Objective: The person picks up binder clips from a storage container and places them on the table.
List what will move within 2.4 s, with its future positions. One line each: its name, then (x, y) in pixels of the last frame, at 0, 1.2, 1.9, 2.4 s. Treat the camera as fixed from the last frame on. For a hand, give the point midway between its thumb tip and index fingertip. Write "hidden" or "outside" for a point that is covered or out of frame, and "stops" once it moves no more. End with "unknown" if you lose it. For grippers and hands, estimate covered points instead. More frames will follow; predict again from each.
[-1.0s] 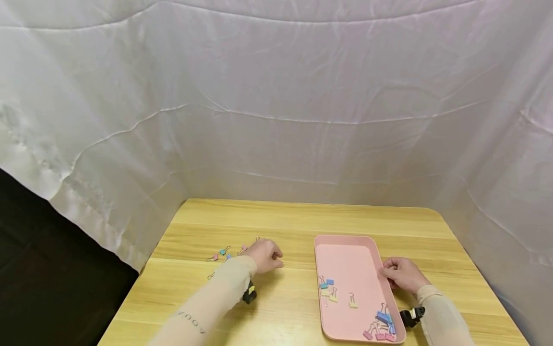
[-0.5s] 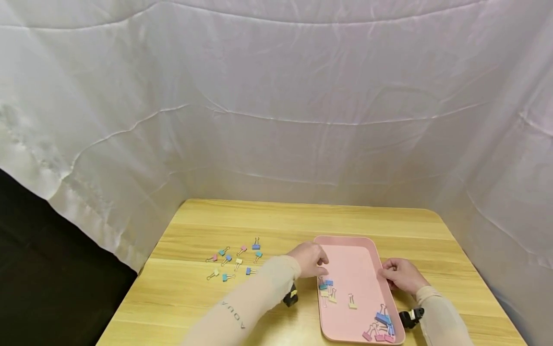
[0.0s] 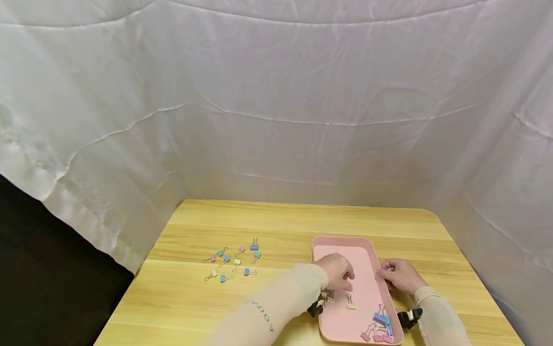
left hand: (353, 284) (350, 306) (364, 314) (359, 292)

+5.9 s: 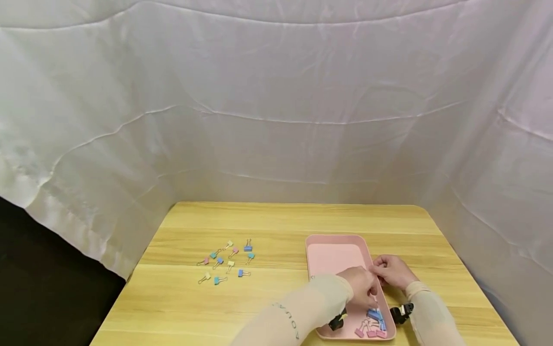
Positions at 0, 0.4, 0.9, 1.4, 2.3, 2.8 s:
blue binder clip: (372, 314) (372, 314) (371, 321) hidden hidden (342, 269)
teal binder clip: (379, 315) (377, 314) (373, 312) (370, 310) (363, 307) (363, 307)
left hand: (376, 303) (379, 314) (375, 316) (368, 304) (354, 303) (347, 271)

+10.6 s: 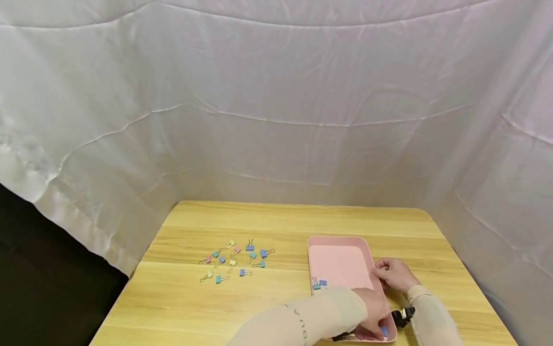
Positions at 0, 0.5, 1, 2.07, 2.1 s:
blue binder clip: (385, 331) (384, 329) (384, 329) (336, 263) (331, 260)
left hand: (382, 334) (381, 333) (382, 330) (336, 267) (332, 265)

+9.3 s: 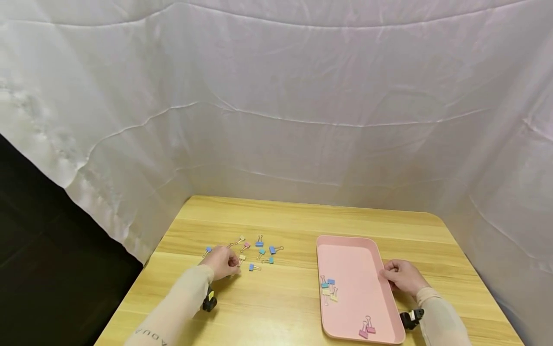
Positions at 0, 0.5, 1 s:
pink binder clip: (237, 269) (220, 278) (219, 277)
left hand: (240, 270) (224, 278) (226, 271)

